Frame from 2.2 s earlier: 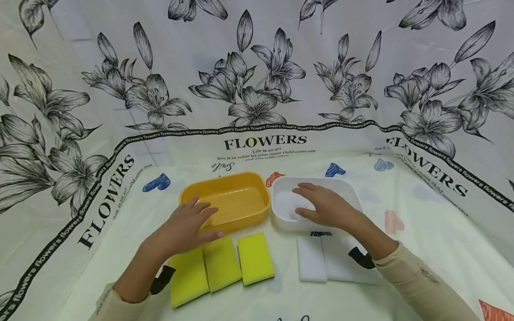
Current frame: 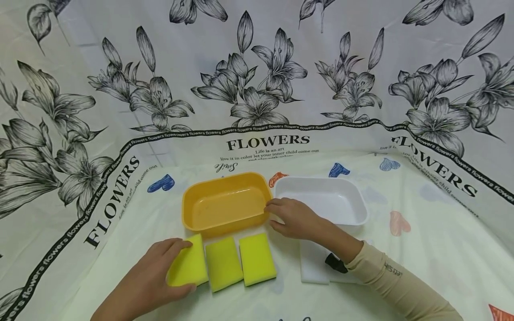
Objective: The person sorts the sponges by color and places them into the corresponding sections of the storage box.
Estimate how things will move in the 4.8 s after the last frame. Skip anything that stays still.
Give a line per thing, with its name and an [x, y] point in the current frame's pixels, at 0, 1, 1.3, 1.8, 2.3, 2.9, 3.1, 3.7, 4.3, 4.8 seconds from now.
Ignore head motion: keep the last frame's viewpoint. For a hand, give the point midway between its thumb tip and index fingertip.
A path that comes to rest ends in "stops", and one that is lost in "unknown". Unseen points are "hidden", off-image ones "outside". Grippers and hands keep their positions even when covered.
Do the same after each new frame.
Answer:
yellow sponge: [189, 264] [200, 248] [201, 244] [199, 237] [198, 236] [199, 229] [199, 227] [200, 222] [202, 219] [204, 219]
left hand: [190, 268] [198, 252] [200, 249] [197, 242] [197, 240] [196, 235] [196, 234] [197, 229] [197, 225] [200, 221]

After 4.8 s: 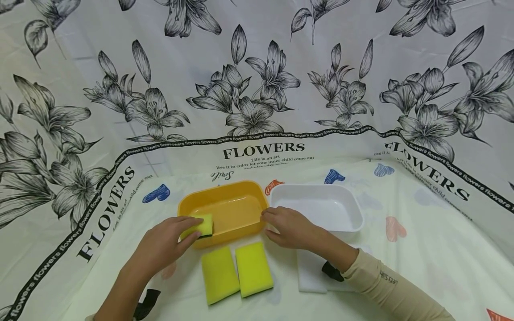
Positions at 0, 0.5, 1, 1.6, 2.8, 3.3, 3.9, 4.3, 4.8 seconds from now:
yellow sponge: [200, 227] [207, 223] [208, 220] [202, 219] [198, 217] stops
darker yellow sponge: [220, 275] [220, 275] [220, 275] [220, 275] [225, 278] [225, 278] [221, 277] [225, 266] [228, 249]
left hand: [195, 230] [196, 229] [204, 234] [201, 232] [223, 290] [219, 291] [215, 288] [222, 278] [226, 262]

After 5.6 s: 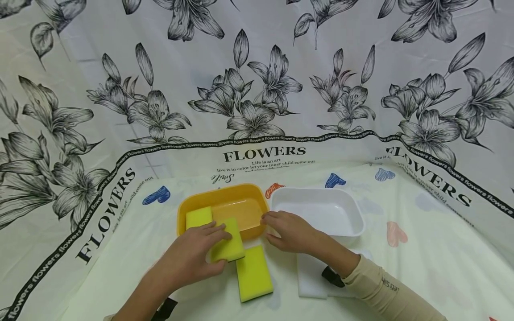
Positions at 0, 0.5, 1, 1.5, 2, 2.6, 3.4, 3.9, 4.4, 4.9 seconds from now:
darker yellow sponge: [227, 243] [228, 234] [226, 226] [226, 221] [228, 220] [226, 218] stops
left hand: [224, 252] [222, 245] [221, 236] [220, 230] [221, 227] [224, 234] [221, 234] [244, 259] [252, 285] [253, 278]

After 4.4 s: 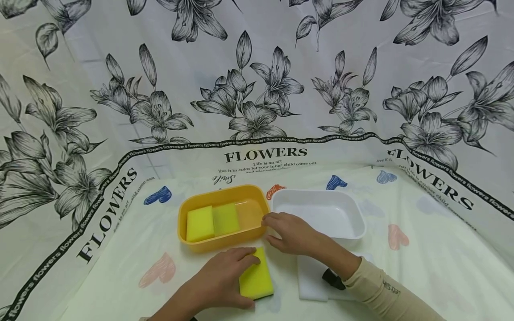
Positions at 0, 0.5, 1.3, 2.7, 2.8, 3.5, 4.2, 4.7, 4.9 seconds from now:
yellow sponge: [256, 276] [256, 270] [253, 247] [251, 227] [251, 226] [251, 218] stops
left hand: [253, 286] [254, 279] [251, 256] [245, 238] [245, 237] [243, 228] [243, 224] stops

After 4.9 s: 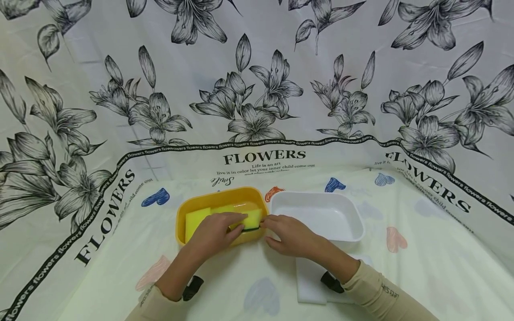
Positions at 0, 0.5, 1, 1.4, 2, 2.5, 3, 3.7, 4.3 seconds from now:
left hand: [241, 224] [240, 223] [240, 222] [237, 223] [243, 221] [236, 220] [235, 224] [264, 235] [268, 237]
right hand: [256, 236] [256, 236] [256, 237] [257, 237] [257, 237] [257, 237] [256, 237] [269, 228] [297, 288]

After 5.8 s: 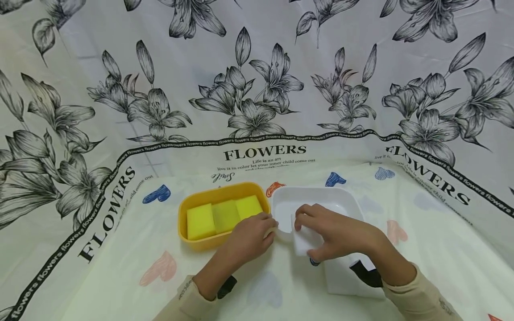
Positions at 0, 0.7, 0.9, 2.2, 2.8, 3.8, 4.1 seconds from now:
white sponge: [305, 237] [298, 232] [297, 231] [291, 221] [291, 219] stops
right hand: [298, 244] [288, 241] [287, 240] [282, 229] [280, 226] [280, 231] [279, 226]

